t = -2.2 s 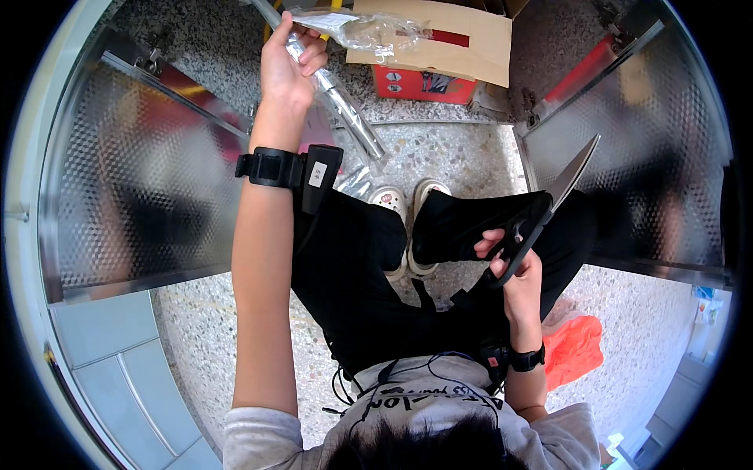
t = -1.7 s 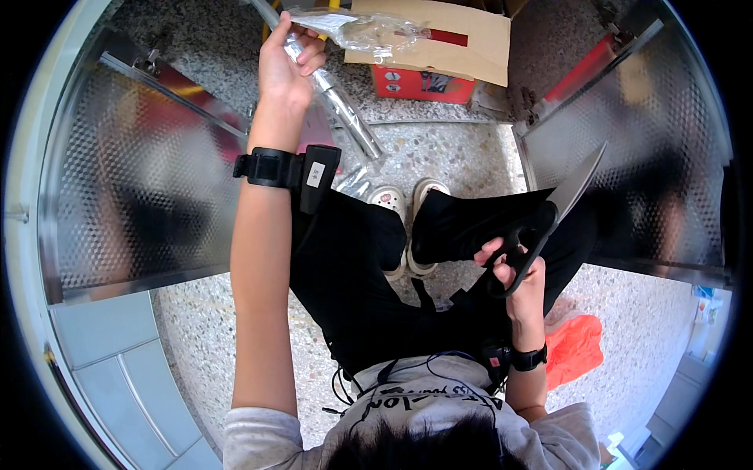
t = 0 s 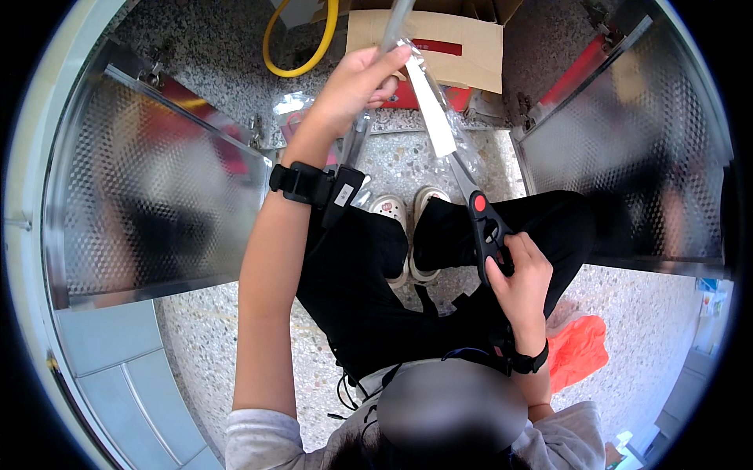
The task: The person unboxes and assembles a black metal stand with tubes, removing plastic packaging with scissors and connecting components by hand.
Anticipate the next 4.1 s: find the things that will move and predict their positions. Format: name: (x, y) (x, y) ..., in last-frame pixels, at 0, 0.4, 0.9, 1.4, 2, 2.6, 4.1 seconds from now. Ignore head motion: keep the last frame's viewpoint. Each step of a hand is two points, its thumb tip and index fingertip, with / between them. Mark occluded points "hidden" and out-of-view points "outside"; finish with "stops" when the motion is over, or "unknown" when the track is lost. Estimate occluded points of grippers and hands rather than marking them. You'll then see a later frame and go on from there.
black-handled scissors: (481, 209) (491, 202) (508, 208) (518, 202) (498, 164) (433, 100) (429, 91)
clear plastic scissors sleeve with white label: (434, 108) (462, 132) (497, 169) (500, 160) (488, 104) (400, 64) (399, 57)
long plastic-wrapped knife with steel handle: (378, 68) (420, 79) (452, 114) (452, 104) (435, 77) (375, 77) (382, 77)
red and brown cardboard box: (425, 56) (425, 56) (425, 56) (425, 56) (425, 56) (426, 36) (427, 68)
left hand: (406, 51)/(412, 76) (446, 83)/(450, 99) (484, 133)/(467, 140) (486, 134)/(484, 129) (475, 73)/(474, 86) (380, 27)/(388, 42) (385, 24)/(391, 37)
right hand: (489, 259)/(506, 247) (498, 253)/(513, 236) (511, 243)/(528, 224) (519, 236)/(536, 214) (484, 229)/(511, 197) (472, 40)/(482, 9) (448, 152)/(464, 104)

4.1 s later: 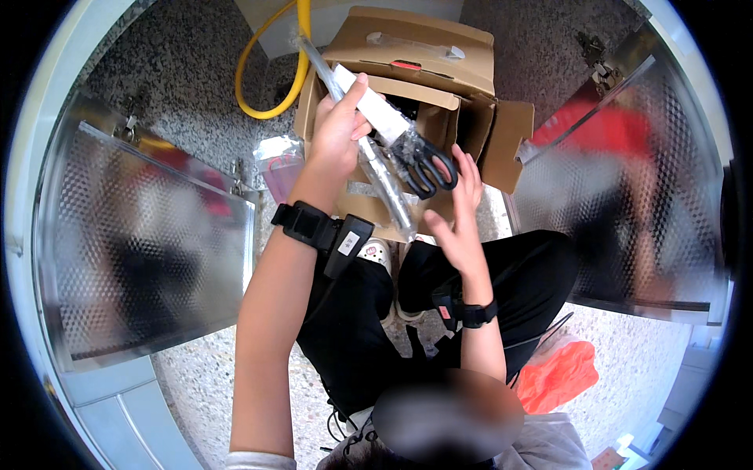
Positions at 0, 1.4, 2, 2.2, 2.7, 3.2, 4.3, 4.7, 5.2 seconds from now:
black-handled scissors: (408, 149) (486, 93) (476, 103) (480, 107) hidden hidden hidden hidden hidden
clear plastic scissors sleeve with white label: (378, 112) (475, 110) hidden hidden hidden hidden hidden hidden hidden
long plastic-wrapped knife with steel handle: (360, 135) (415, 129) (419, 123) (420, 123) (418, 124) (481, 144) (492, 124) (496, 118) hidden
left hand: (362, 76)/(369, 89) (400, 79)/(415, 87) (403, 76)/(420, 85) (405, 75)/(417, 85) (397, 74)/(414, 86) (367, 69)/(398, 76) (436, 101)/(401, 75) stops
right hand: (428, 214)/(445, 162) (491, 97)/(504, 87) (480, 114)/(493, 98) (486, 121)/(492, 105) (466, 158)/(469, 137) (563, 237)/(558, 203) (481, 102)/(474, 88) (525, 81)/(520, 74) (475, 130)/(473, 115)

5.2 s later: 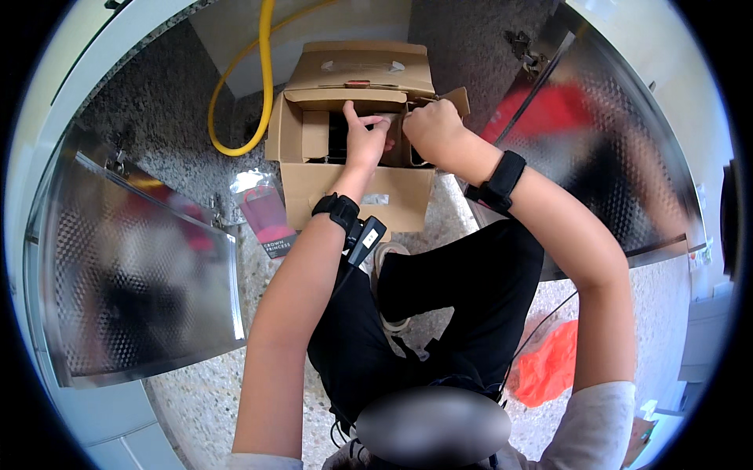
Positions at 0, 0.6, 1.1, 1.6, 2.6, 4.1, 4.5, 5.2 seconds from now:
left hand: (386, 119)/(352, 101) (396, 122)/(351, 103) (407, 129)/(353, 107) (398, 129)/(390, 132) (418, 127)/(410, 134) (412, 123)/(406, 120) (412, 131)/(403, 126) (402, 153)/(405, 141)
right hand: (423, 137)/(420, 125) (415, 146)/(416, 143) (412, 149)/(415, 146) (415, 41)/(416, 41) (635, 184)/(614, 154) (429, 128)/(429, 129) (431, 132)/(433, 129) (408, 76)/(415, 85)

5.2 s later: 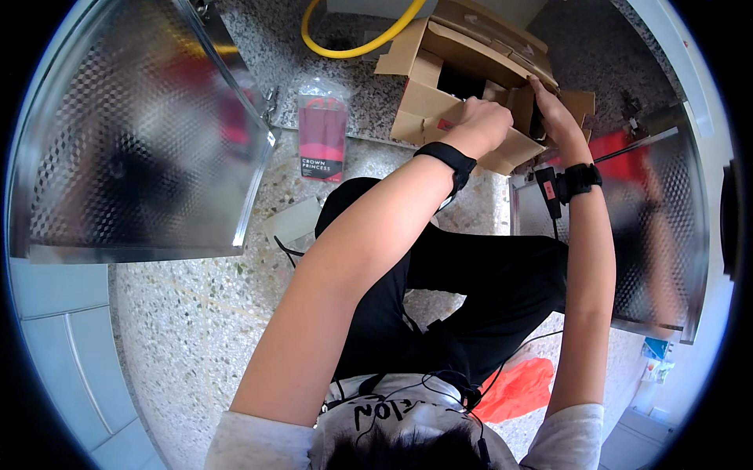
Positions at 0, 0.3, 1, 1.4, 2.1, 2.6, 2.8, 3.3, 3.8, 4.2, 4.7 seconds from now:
red and brown cardboard box: (474, 92) (481, 92) (479, 91) (468, 95) (442, 96) (460, 94) (456, 95) (467, 100) (472, 80) (493, 97) (493, 100)
cleaver with cardboard blade cover: (301, 216) (301, 216) (301, 216) (301, 216) (301, 216) (301, 216) (306, 211) (336, 190) (493, 217) (621, 271) (675, 215)
left hand: (499, 137)/(504, 127) (504, 136)/(511, 128) (515, 126)/(517, 128) (517, 129)/(519, 128) (526, 118)/(523, 103) (555, 132)/(545, 104) (553, 134)/(543, 104) (560, 140)/(550, 123) (513, 122)/(514, 123) (473, 142)/(482, 137) (474, 151)/(479, 148)
right hand: (533, 75)/(527, 85) (544, 80)/(536, 84) (556, 111)/(555, 110) (553, 120)/(553, 118) (496, 212)/(490, 208) (350, 217)/(338, 209) (344, 219)/(335, 213) (380, 207)/(377, 195) (521, 243)/(526, 222) (605, 316)/(616, 297) (639, 219)/(646, 214)

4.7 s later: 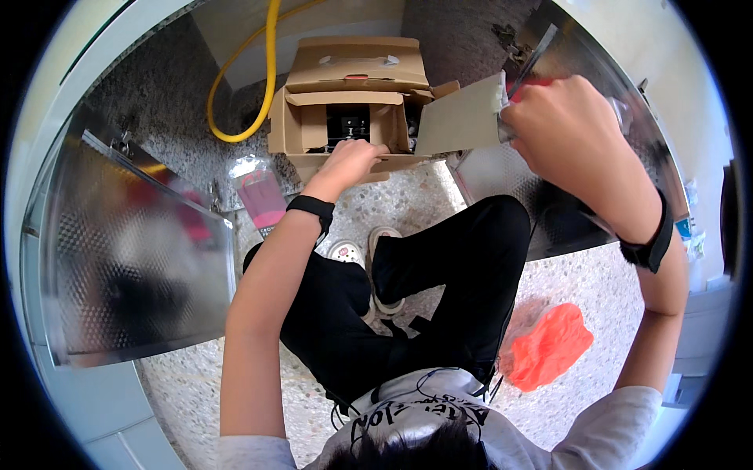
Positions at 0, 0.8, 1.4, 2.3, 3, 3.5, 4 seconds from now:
cleaver with cardboard blade cover: (482, 114) (410, 97) (411, 100) (424, 102) (429, 106) (427, 96) (434, 92)
right hand: (534, 134)/(537, 124) (478, 75)/(479, 63) (436, 112)/(431, 100) (450, 119)/(449, 115) (454, 122)/(456, 118) (433, 124)/(423, 113) (453, 83)/(451, 77)

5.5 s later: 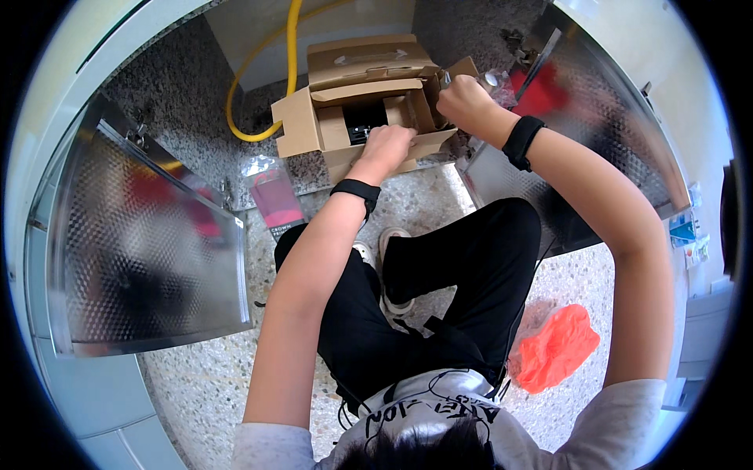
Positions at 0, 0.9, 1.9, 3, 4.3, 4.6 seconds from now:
red and brown cardboard box: (371, 112) (373, 109) (373, 112) (371, 111) (378, 105) (371, 94)
cleaver with cardboard blade cover: (446, 85) (460, 100) (472, 100) (522, 80) (458, 90) (452, 61)
left hand: (406, 143)/(410, 141) (412, 145)/(410, 140) (419, 151)/(426, 124) (428, 157)/(422, 138) (440, 154)/(448, 142) (436, 139)/(447, 118)
right hand: (458, 109)/(464, 111) (471, 102)/(469, 84) (468, 103)/(476, 101) (617, 79)/(604, 88) (458, 102)/(463, 102) (437, 59)/(449, 57)

